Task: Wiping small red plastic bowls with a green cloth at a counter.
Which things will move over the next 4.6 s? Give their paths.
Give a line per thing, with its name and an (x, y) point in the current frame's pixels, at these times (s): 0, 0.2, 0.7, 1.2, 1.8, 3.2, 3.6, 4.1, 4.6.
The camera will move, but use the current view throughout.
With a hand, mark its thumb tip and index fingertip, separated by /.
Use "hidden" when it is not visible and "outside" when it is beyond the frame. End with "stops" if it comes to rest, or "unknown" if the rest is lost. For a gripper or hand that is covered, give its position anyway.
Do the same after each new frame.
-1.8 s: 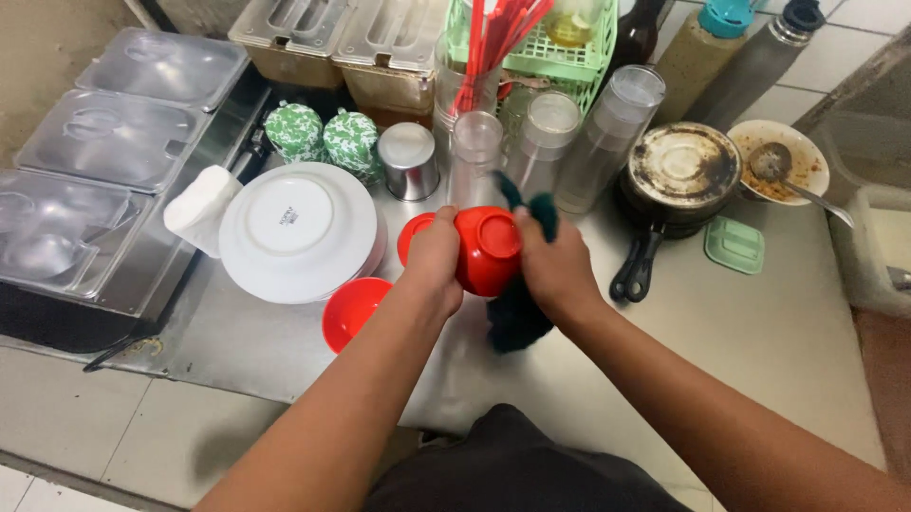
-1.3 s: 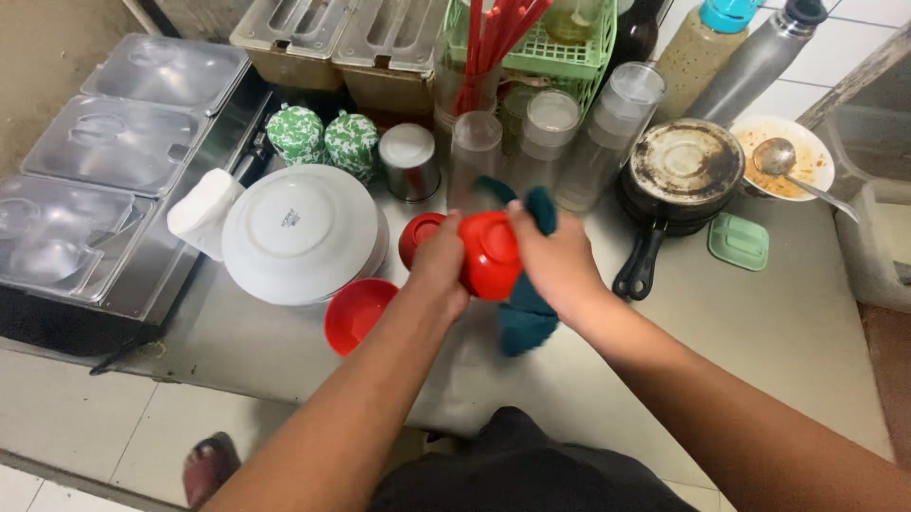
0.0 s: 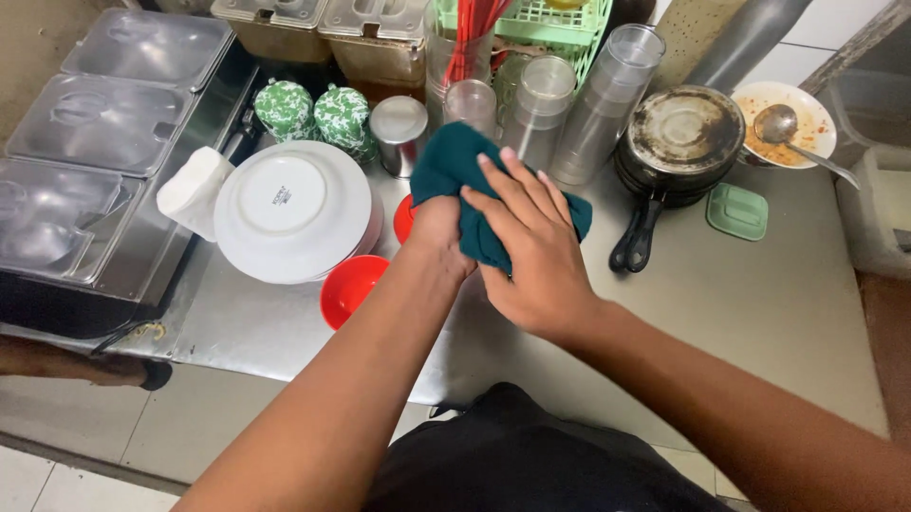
dark green cloth: (477, 185) (476, 169) (467, 186) (472, 186) (490, 212) (470, 196) (522, 259) (534, 262) (538, 262)
small red plastic bowl: (482, 227) (481, 226) (480, 241) (479, 255) (470, 245) (468, 244) (474, 238) (477, 249) (483, 253)
left hand: (457, 161)/(488, 158) (446, 173)/(476, 170) (452, 188)/(471, 176) (447, 186)/(474, 189) (443, 184)/(478, 188) (455, 195)/(480, 190) (452, 182)/(485, 194) (457, 184)/(487, 196) (456, 191)/(481, 202)
right hand: (488, 254)/(466, 194) (482, 204)/(473, 163) (462, 240)/(450, 190) (480, 203)/(468, 187) (462, 243)/(481, 167) (462, 236)/(460, 175) (491, 189)/(494, 193) (483, 208)/(483, 204) (479, 217)/(497, 202)

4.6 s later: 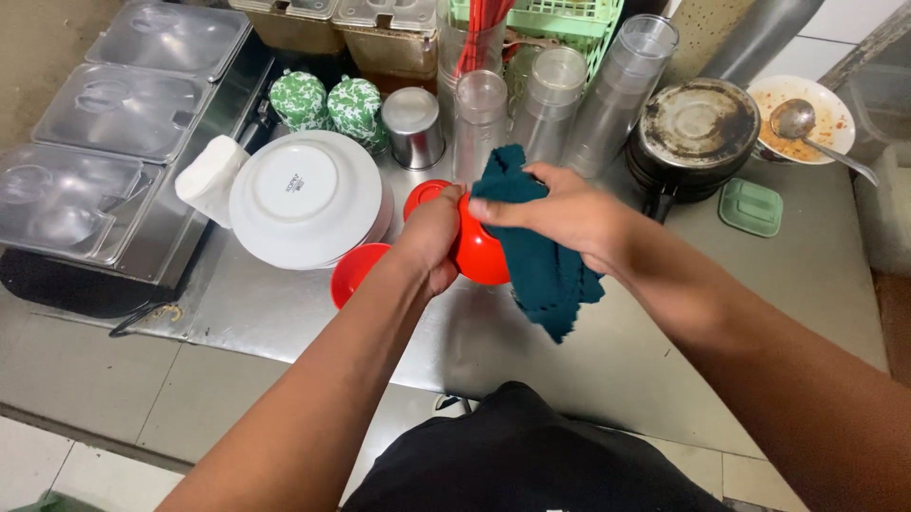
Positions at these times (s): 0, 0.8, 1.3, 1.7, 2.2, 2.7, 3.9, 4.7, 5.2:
dark green cloth: (538, 253) (509, 260) (532, 255) (539, 244) (526, 238) (549, 246) (534, 248) (517, 247) (518, 259)
small red plastic bowl: (484, 245) (471, 230) (488, 226) (513, 189) (493, 197) (510, 229) (495, 230) (480, 199) (483, 196)
left hand: (458, 182)/(483, 193) (450, 188)/(473, 190) (466, 173)/(494, 182) (460, 176)/(496, 194) (468, 173)/(497, 171) (519, 146)/(516, 198) (480, 158)/(493, 196) (442, 186)/(480, 181) (456, 190)/(488, 187)
right hand: (478, 206)/(498, 193) (496, 201)/(521, 177) (511, 166)/(510, 203) (562, 158)/(521, 171) (528, 153)/(502, 173) (513, 167)/(502, 191) (501, 175)/(499, 192) (503, 163)/(499, 176) (502, 177)/(505, 185)

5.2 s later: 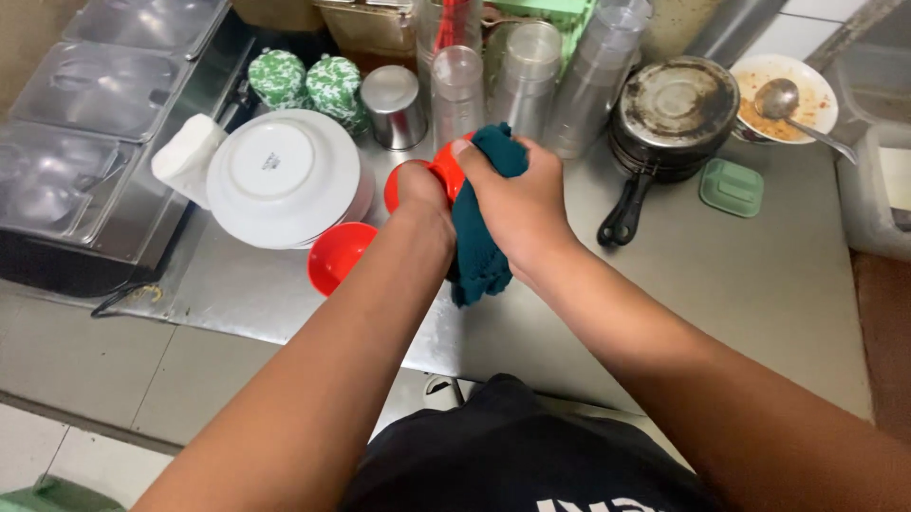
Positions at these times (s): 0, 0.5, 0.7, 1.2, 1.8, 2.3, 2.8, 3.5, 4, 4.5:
dark green cloth: (478, 228) (506, 237) (523, 250) (544, 230) (524, 225) (483, 209) (493, 210) (492, 212) (523, 213) (533, 229)
small red plastic bowl: (451, 168) (478, 187) (489, 221) (509, 192) (488, 194) (461, 171) (472, 173) (462, 169) (488, 189) (500, 214)
left hand: (428, 164)/(462, 163) (450, 171)/(481, 177) (467, 185)/(516, 200) (479, 169)/(522, 173) (464, 167)/(503, 180) (439, 159)/(484, 159) (454, 132)/(484, 161) (449, 164)/(499, 162) (464, 132)/(488, 176) (486, 147)/(492, 185)
right hand: (460, 143)/(466, 154) (502, 151)/(503, 175) (506, 174)/(511, 188) (534, 144)/(535, 161) (511, 146)/(509, 159) (483, 130)/(483, 148) (495, 130)/(492, 153) (483, 131)/(487, 139) (499, 133)/(503, 151) (502, 153)/(501, 171)

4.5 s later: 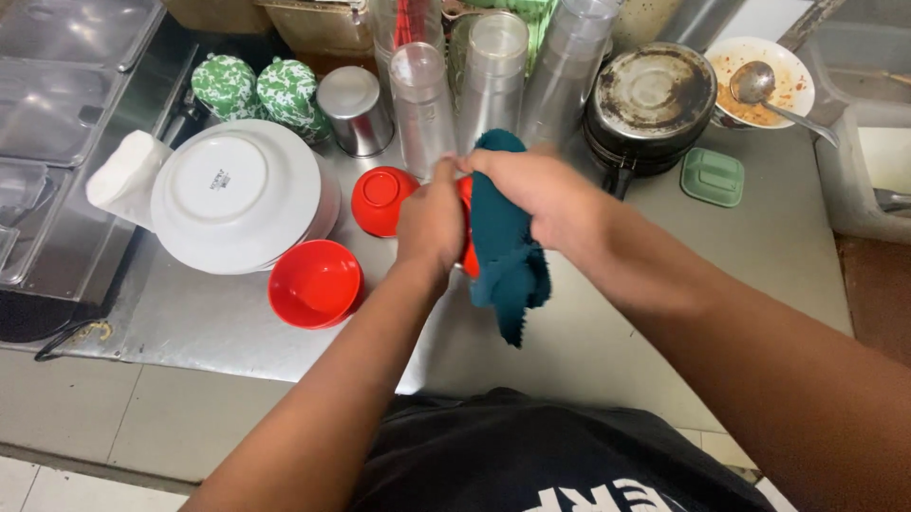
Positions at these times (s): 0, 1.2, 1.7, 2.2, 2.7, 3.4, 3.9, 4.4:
dark green cloth: (503, 239) (483, 237) (445, 222) (459, 226) (465, 228) (472, 251) (458, 242) (490, 250)
small red plastic bowl: (467, 225) (453, 214) (439, 243) (444, 222) (450, 226) (453, 178) (440, 211) (456, 205)
left hand: (445, 155)/(458, 192) (438, 153)/(457, 201) (422, 186)/(438, 190) (428, 177)/(449, 173) (442, 189)/(458, 194) (405, 161)/(430, 155) (404, 179)/(429, 188) (408, 177)/(434, 186)
right hand: (463, 162)/(464, 179) (461, 149)/(470, 159) (432, 213)/(413, 174) (448, 200)/(444, 168) (451, 196)/(444, 165) (488, 168)/(485, 164) (453, 185)/(456, 160) (472, 155)/(466, 173)

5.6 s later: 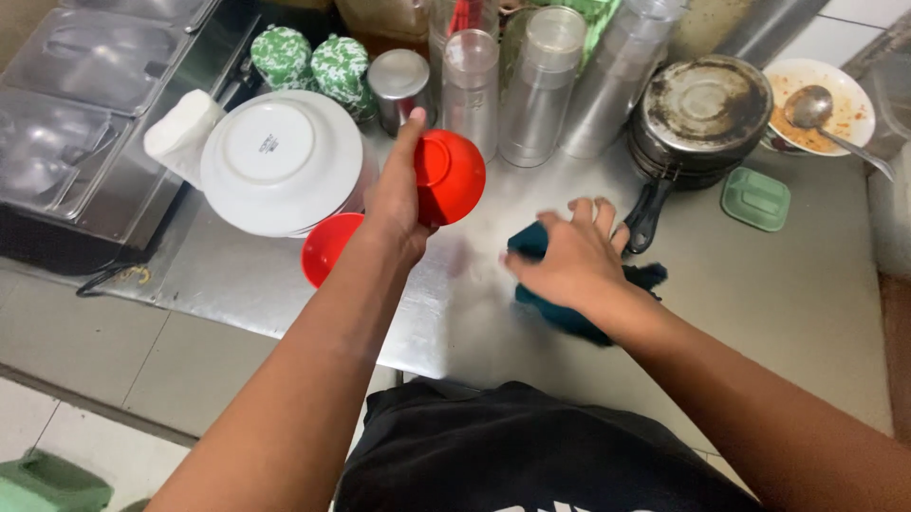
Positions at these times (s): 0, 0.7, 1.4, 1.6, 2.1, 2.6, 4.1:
dark green cloth: (569, 292) (487, 249) (487, 249) (487, 249) (487, 249) (487, 249) (573, 209)
small red plastic bowl: (444, 176) (425, 176) (415, 181) stops
small red plastic bowl: (335, 250) (335, 250) (335, 250) (357, 247) (352, 249) (405, 189) (463, 217)
left hand: (417, 113)/(425, 151) (400, 159)/(383, 169) (368, 171)/(368, 168) (313, 211)/(280, 195) (292, 271)/(281, 270) (358, 191)/(341, 196) (436, 167)/(479, 181)
right hand: (509, 264)/(546, 219) (419, 158)/(442, 153) (412, 166)/(417, 170) (361, 216)/(393, 204) (364, 239)/(376, 231) (423, 197)/(418, 175) (563, 225)/(575, 214)

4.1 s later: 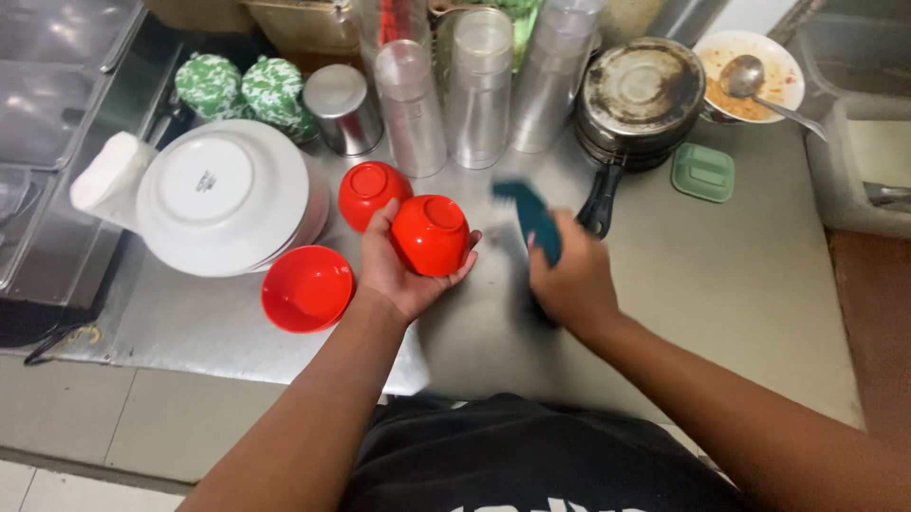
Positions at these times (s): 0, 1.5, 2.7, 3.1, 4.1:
dark green cloth: (535, 228) (456, 211) (513, 272) (529, 250) (505, 273)
small red plastic bowl: (431, 235) (444, 215) (463, 221) (476, 206) (464, 174)
left hand: (392, 198)/(439, 203) (432, 190)/(489, 182) (438, 186)/(491, 194) (464, 196)/(463, 187) (425, 179)/(482, 185)
right hand: (530, 238)/(541, 223) (472, 192)/(467, 169) (492, 162)/(485, 194) (520, 164)/(502, 184) (459, 206)/(455, 207)

